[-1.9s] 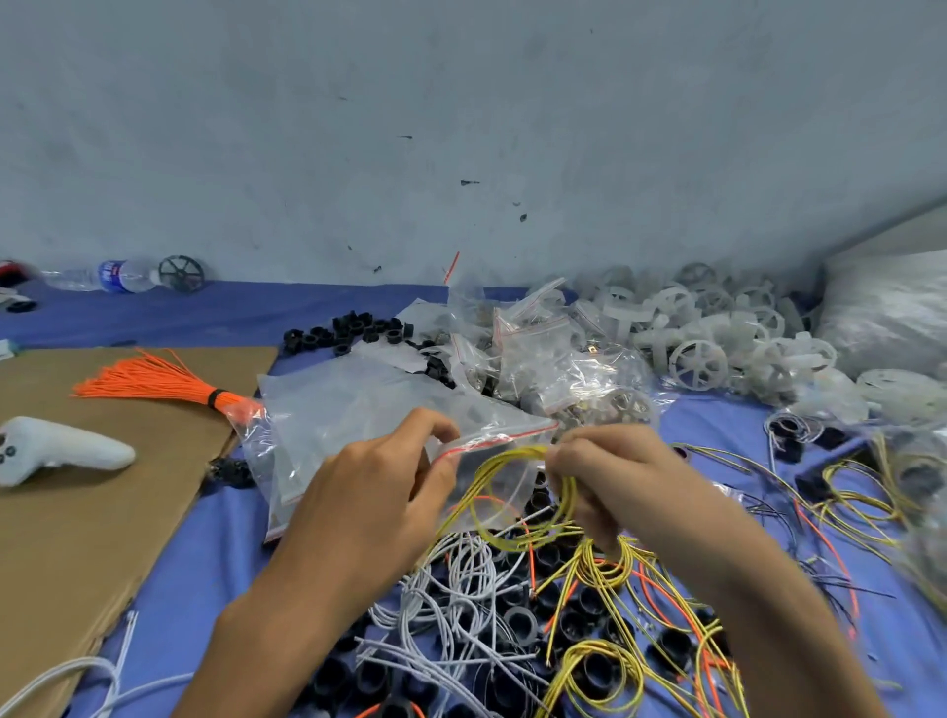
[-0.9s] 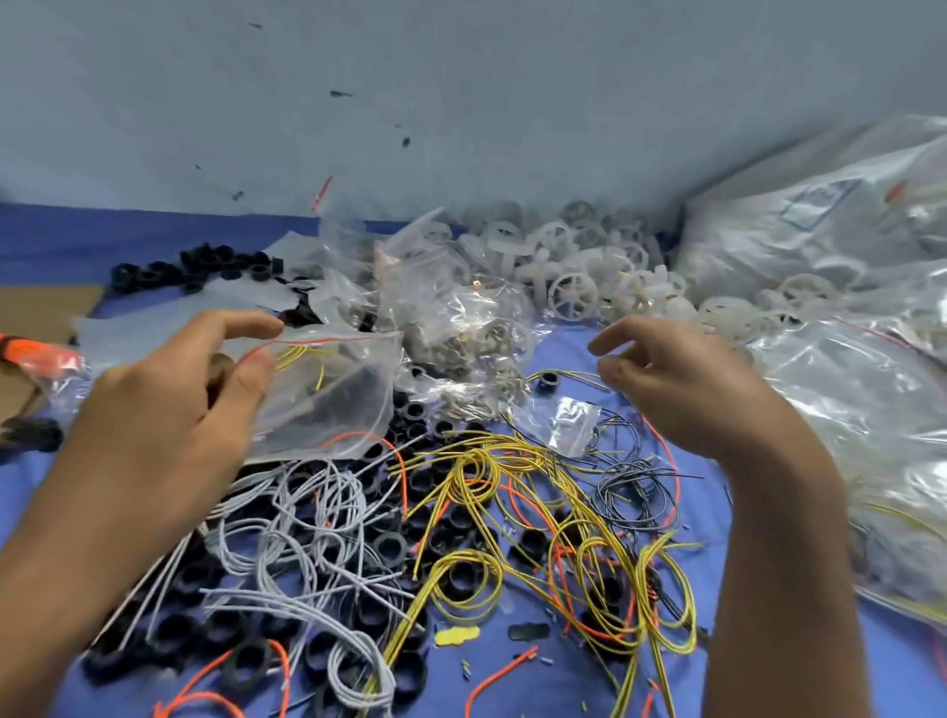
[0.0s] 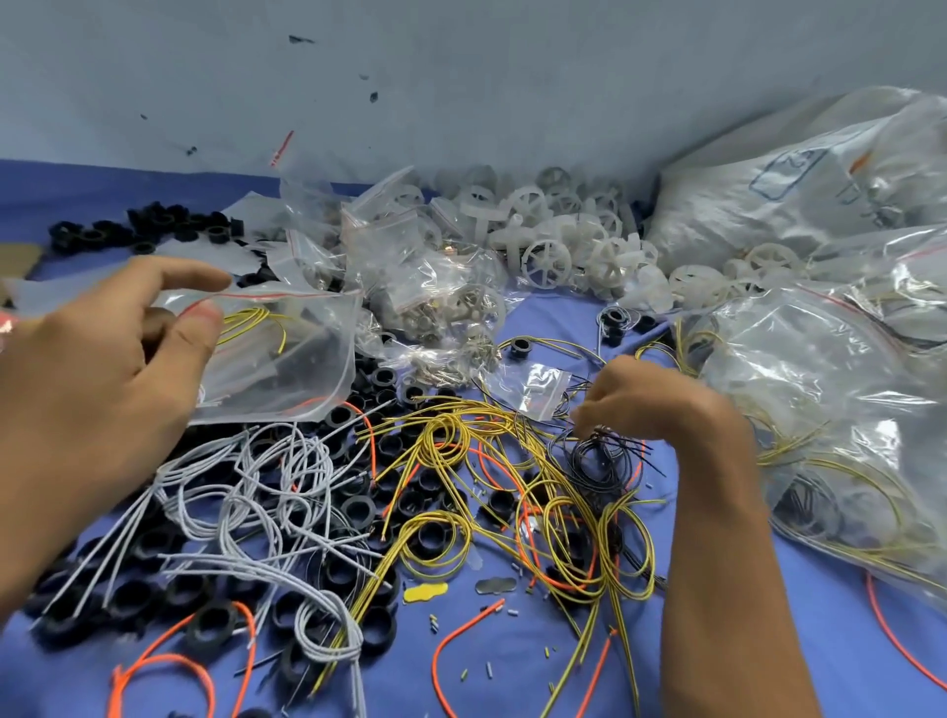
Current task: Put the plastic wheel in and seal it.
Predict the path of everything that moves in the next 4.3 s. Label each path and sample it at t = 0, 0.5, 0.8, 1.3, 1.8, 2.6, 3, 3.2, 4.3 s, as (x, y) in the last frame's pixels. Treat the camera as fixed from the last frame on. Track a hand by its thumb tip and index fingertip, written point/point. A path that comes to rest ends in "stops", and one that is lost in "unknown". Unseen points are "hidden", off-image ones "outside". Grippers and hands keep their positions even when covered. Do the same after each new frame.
clear zip bag with red seal: (271, 357) (283, 360) (278, 372) (278, 372) (278, 372) (278, 372) (303, 374) (299, 369) (258, 340)
coiled black cable: (601, 459) (528, 352) (361, 351) (265, 329) (287, 321) (362, 305) (409, 372) (388, 369) (265, 351)
small clear bag of accessories: (385, 249) (385, 249) (385, 249) (385, 249) (385, 249) (385, 249) (385, 249) (385, 249) (374, 199)
left hand: (176, 302)/(184, 271) (241, 312)/(251, 297) (344, 371)/(358, 307) (208, 252)/(286, 261) (184, 292)/(253, 277) (208, 279)/(227, 257) (280, 351)/(291, 312) (296, 353)/(311, 317) (214, 296)/(239, 267)
right hand: (571, 418)/(585, 433) (601, 281)/(573, 307) (452, 286)/(409, 317) (330, 296)/(324, 330) (292, 288)/(294, 305) (399, 264)/(385, 292) (422, 329)/(414, 357) (319, 353)/(296, 355) (400, 208)/(392, 193)

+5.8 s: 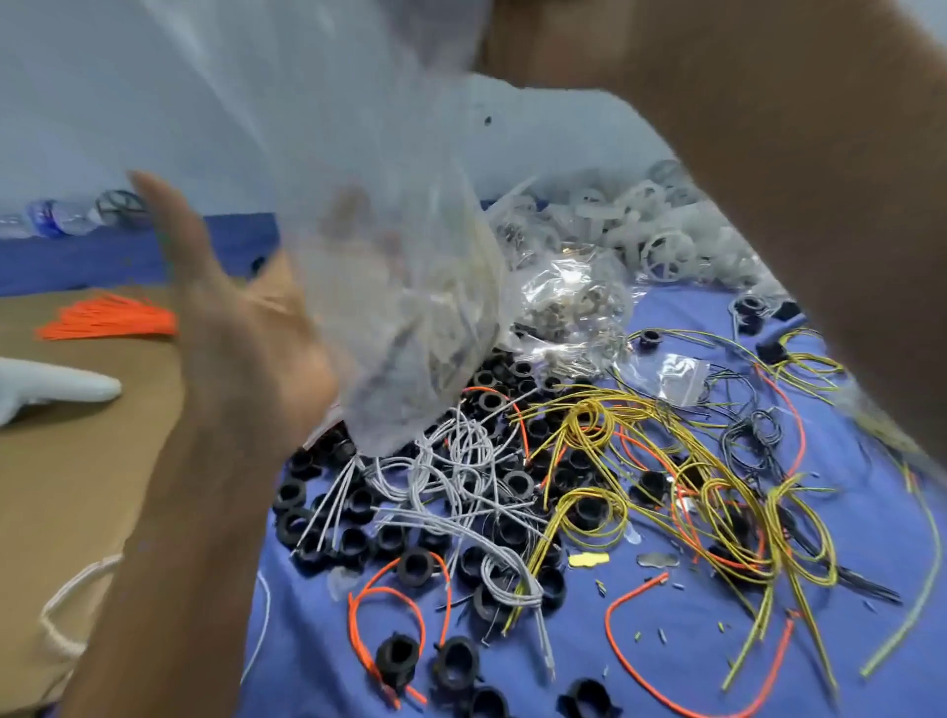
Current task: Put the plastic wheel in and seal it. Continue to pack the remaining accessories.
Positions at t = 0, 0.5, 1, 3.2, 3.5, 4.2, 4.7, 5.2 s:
clear zip bag with red seal: hidden hidden (359, 313) hidden hidden (459, 314) (445, 323) (463, 329)
coiled yellow cable: hidden hidden (389, 306) hidden hidden (432, 301) (434, 311) (437, 321)
white plastic wheel: (667, 255) (667, 255) hidden hidden hidden hidden (532, 250) (470, 308)

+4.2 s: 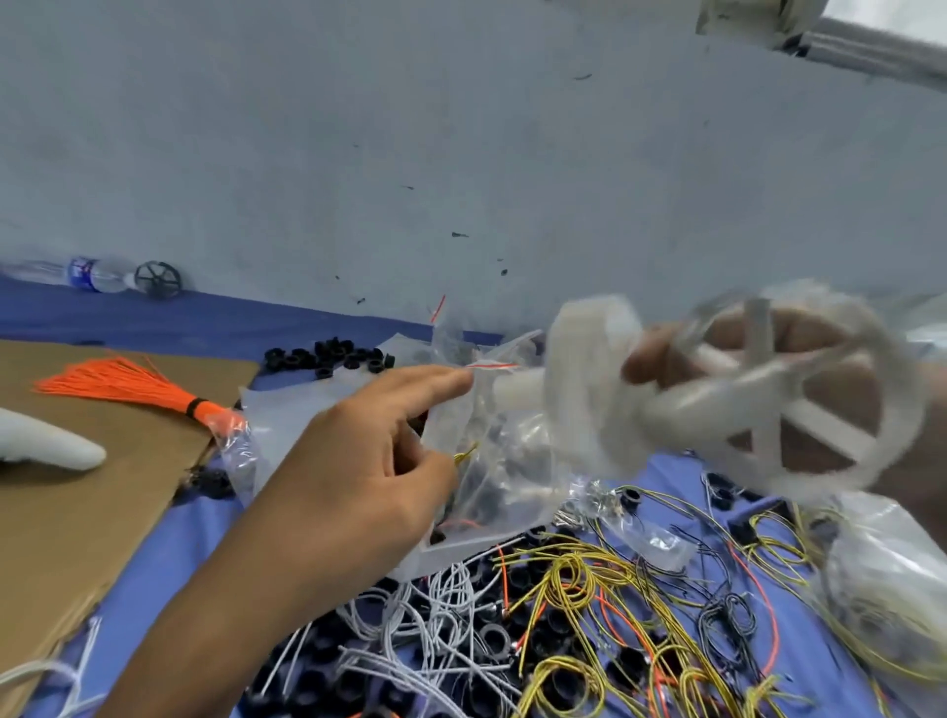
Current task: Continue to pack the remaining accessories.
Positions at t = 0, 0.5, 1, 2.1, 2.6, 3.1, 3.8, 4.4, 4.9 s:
clear zip bag with red seal: (488, 474) (482, 486) (488, 485) (458, 495) (457, 506) (457, 509) (460, 522) (500, 479) (519, 502)
coiled yellow cable: (465, 456) (464, 464) (463, 472) (529, 570) (507, 576) hidden hidden hidden (573, 607)
white plastic wheel: hidden (561, 425) (492, 455) (428, 514) (449, 498) (447, 493) (477, 502) hidden hidden
small clear bag of metal parts: (644, 536) (644, 536) (644, 536) (644, 536) (650, 546) (747, 332) (489, 469) (509, 504) hidden
left hand: (448, 466)/(488, 378) (457, 482)/(498, 366) (439, 469)/(482, 350) (392, 379)/(385, 347) (424, 402)/(421, 369) (459, 400)/(468, 402) (477, 416)/(469, 387) (453, 417)/(443, 345) (438, 419)/(433, 390)

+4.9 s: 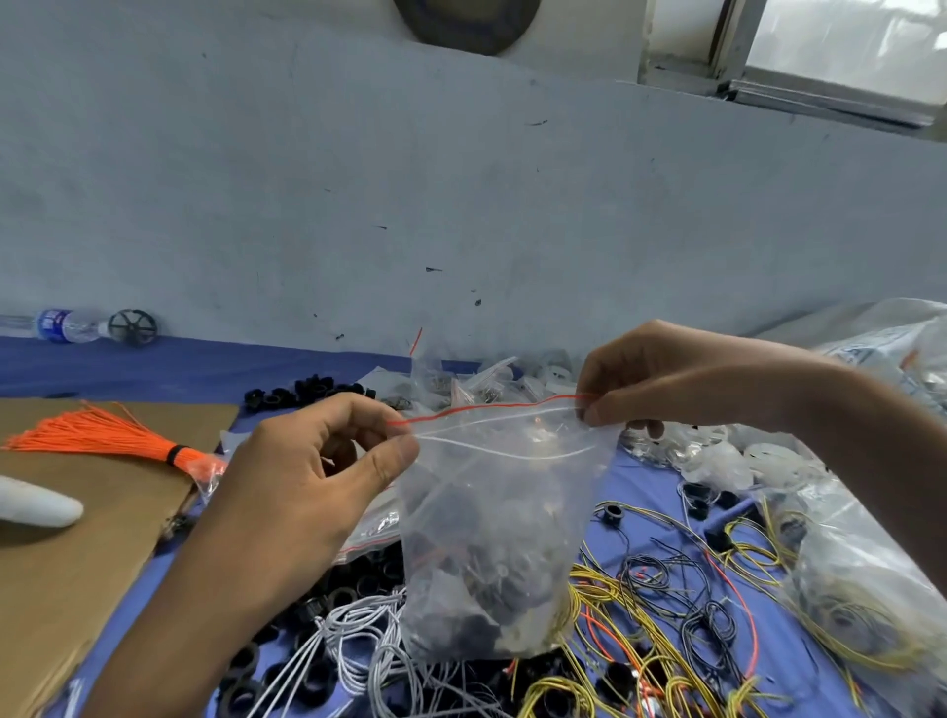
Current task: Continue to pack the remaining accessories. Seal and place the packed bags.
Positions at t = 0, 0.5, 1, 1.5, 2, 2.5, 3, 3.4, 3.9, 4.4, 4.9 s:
clear zip bag with red seal: (496, 526) (493, 546) (504, 548) (505, 552) (502, 548) (502, 552) (502, 560) (497, 556) (494, 546) (479, 532) (472, 570)
coiled yellow cable: (550, 622) hidden hidden hidden hidden hidden hidden hidden hidden (552, 600) (547, 602)
left hand: (416, 453)/(410, 426) (428, 448)/(428, 432) (436, 460)/(436, 432) (441, 462)/(437, 439) (447, 462)/(447, 442) (453, 460)/(454, 441) (453, 469)/(453, 446) (447, 463)/(442, 445) (438, 456)/(434, 440) (412, 442)/(405, 429) (495, 481)/(494, 471)
right hand: (585, 417)/(585, 424) (441, 438)/(437, 444) (433, 450)/(447, 445) (445, 452)/(458, 447) (454, 448)/(460, 448) (456, 450)/(457, 451) (468, 456)/(470, 455) (485, 458)/(487, 455) (526, 452)/(530, 448) (587, 424)/(593, 424) (501, 469)/(508, 464)

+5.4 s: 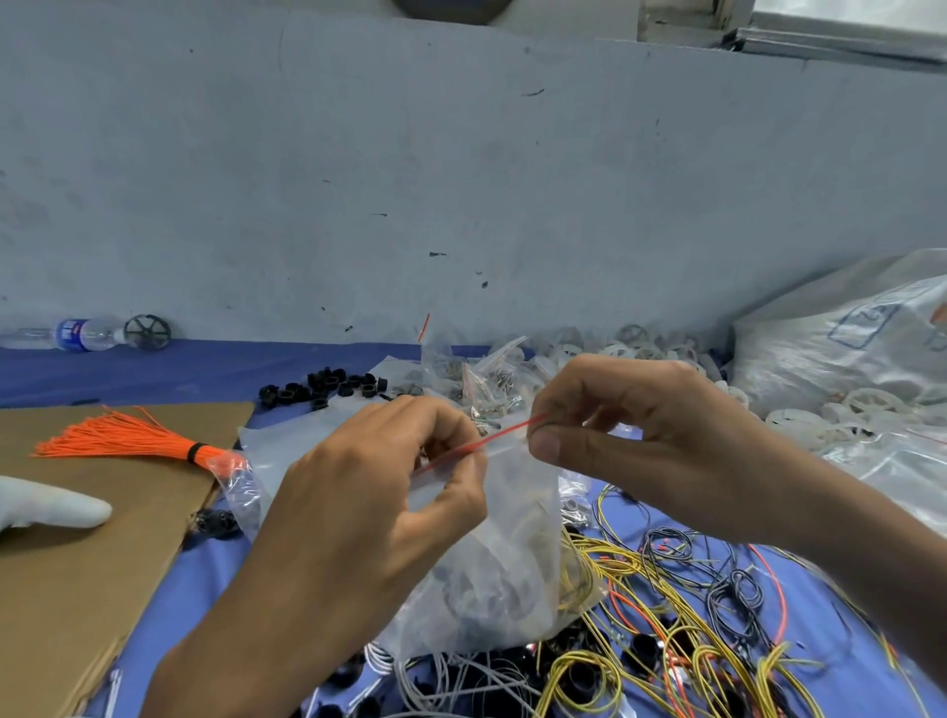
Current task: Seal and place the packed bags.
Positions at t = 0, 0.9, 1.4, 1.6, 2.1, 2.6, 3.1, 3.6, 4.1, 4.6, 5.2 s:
clear zip bag with red seal: (488, 540) (511, 508) (620, 487) (932, 370) outside hidden hidden hidden hidden hidden hidden
clear zip bag with red seal: hidden hidden (379, 476) (379, 476) (379, 476) (379, 476) (352, 478) (373, 515) (394, 458) (369, 433) (379, 444)
coiled white cable: hidden hidden hidden hidden hidden hidden (439, 593) (439, 593) (439, 593) (430, 610) (486, 513)
left hand: (488, 473)/(468, 479) (421, 447)/(403, 456) (361, 427)/(341, 397) unknown
right hand: (535, 443)/(539, 441) (614, 421)/(597, 404) (654, 450)/(645, 460) outside outside (391, 475)/(364, 456) (380, 453)/(367, 444) (386, 450)/(394, 420) (395, 481)/(395, 479) (412, 557)/(405, 563) (496, 501)/(487, 514)

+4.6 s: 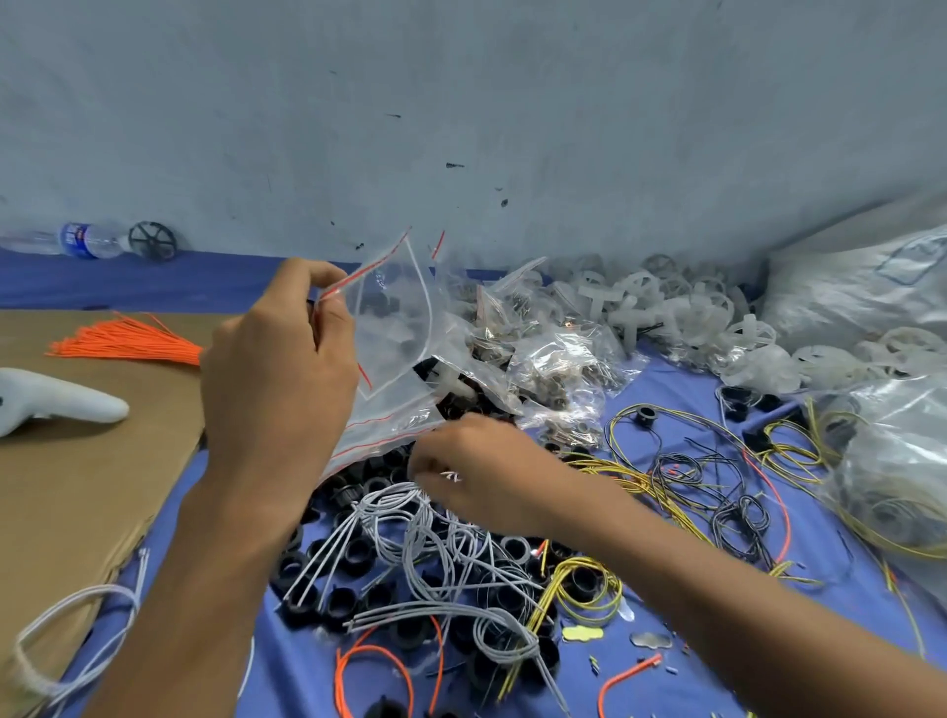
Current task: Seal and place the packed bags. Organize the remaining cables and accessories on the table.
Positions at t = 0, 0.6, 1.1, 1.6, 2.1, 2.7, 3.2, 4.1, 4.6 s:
clear zip bag with red seal: (382, 326) (392, 341) (461, 401) (448, 391) (461, 392) (469, 408) (464, 405) (465, 423) (487, 410)
coiled white cable: (441, 511) (502, 419) (492, 383) (448, 401) hidden hidden hidden hidden hidden
coiled yellow cable: (586, 492) (586, 492) (586, 492) (586, 492) (596, 485) (697, 271) (648, 243) (523, 366) (463, 424)
left hand: (336, 286)/(346, 282) (350, 317)/(361, 298) (427, 374)/(443, 349) (396, 332)/(412, 315) (404, 343)/(426, 316) (423, 357)/(437, 366) (440, 352)/(447, 367) (428, 318)/(455, 320) (431, 322)/(463, 326)
right hand: (423, 463)/(416, 468) (512, 409)/(502, 422) (511, 385)/(487, 391) (568, 407)/(559, 411) (581, 481)/(582, 462) (721, 267)/(731, 267) (649, 255)/(636, 246) (440, 399)/(417, 398) (681, 474)/(661, 462)

